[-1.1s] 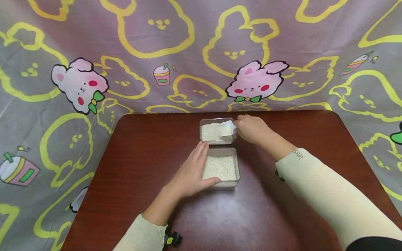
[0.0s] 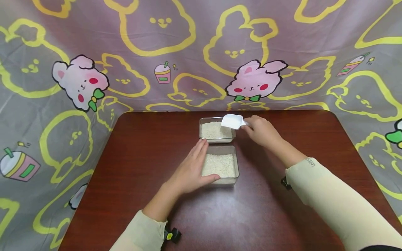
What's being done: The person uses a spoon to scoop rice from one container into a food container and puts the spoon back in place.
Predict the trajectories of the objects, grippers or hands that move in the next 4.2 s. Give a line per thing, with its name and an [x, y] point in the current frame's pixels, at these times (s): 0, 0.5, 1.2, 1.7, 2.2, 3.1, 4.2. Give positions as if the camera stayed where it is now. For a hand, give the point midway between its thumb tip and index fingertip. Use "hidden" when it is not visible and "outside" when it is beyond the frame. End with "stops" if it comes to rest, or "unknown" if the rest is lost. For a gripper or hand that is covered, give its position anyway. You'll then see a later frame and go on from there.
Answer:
white plastic scoop: [234, 122] [235, 143] hidden hidden [215, 165] [228, 158] [226, 128]
right hand: [242, 126] [246, 146] [223, 166] [223, 166] [223, 168] [239, 161] [235, 130]

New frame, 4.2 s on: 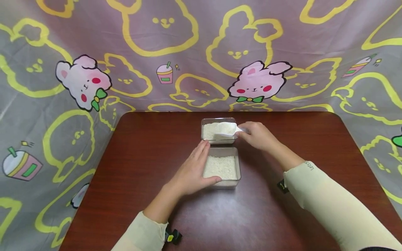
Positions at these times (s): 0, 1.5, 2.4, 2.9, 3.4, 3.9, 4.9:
white plastic scoop: [229, 130] [230, 126] [239, 126] [228, 161] hidden hidden [224, 164]
right hand: [237, 131] [242, 123] [249, 131] [239, 160] [226, 167] [225, 169] [234, 166]

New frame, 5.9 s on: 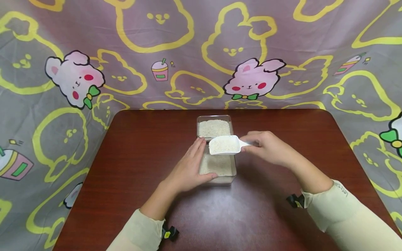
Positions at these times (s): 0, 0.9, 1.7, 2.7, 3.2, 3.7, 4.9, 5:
white plastic scoop: [229, 145] [219, 124] [224, 125] [235, 125] [219, 158] hidden [219, 161] [221, 160]
right hand: [239, 147] [226, 127] [234, 123] [245, 130] [230, 156] [218, 170] [229, 164] [231, 163]

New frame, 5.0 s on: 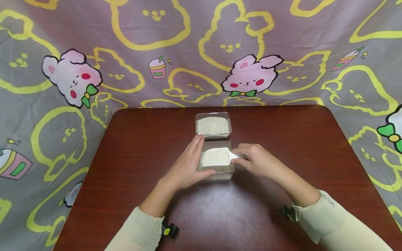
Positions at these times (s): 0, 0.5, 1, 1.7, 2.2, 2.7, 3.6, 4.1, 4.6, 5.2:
white plastic scoop: [219, 157] [222, 153] [226, 139] [222, 119] [216, 120] [216, 121] [216, 120] [221, 119] [225, 119] [225, 116]
right hand: [229, 159] [232, 156] [237, 142] [231, 121] [223, 122] [222, 123] [222, 124] [228, 123] [234, 119] [235, 114]

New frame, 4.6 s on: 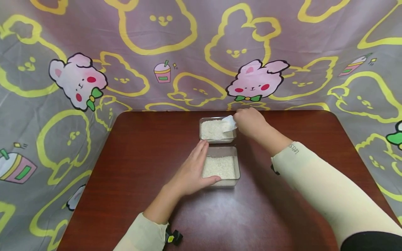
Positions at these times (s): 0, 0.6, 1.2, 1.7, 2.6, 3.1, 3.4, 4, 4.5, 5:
white plastic scoop: [229, 124] [230, 121] [235, 122] [237, 127] [225, 165] [216, 164] [216, 165] [215, 168] [217, 168] [222, 164]
right hand: [239, 124] [240, 119] [244, 126] [246, 133] [234, 167] [227, 169] [219, 175] [227, 175] [226, 173] [232, 167]

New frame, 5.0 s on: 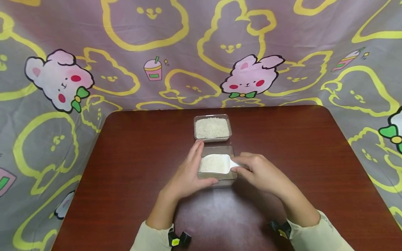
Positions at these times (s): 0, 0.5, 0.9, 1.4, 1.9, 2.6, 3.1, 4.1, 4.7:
white plastic scoop: [219, 164] [225, 162] [229, 155] [230, 127] [221, 124] [217, 126] [219, 123] [225, 121] [229, 120]
right hand: [229, 167] [237, 165] [241, 159] [242, 132] [231, 126] [225, 126] [227, 126] [235, 122] [240, 119]

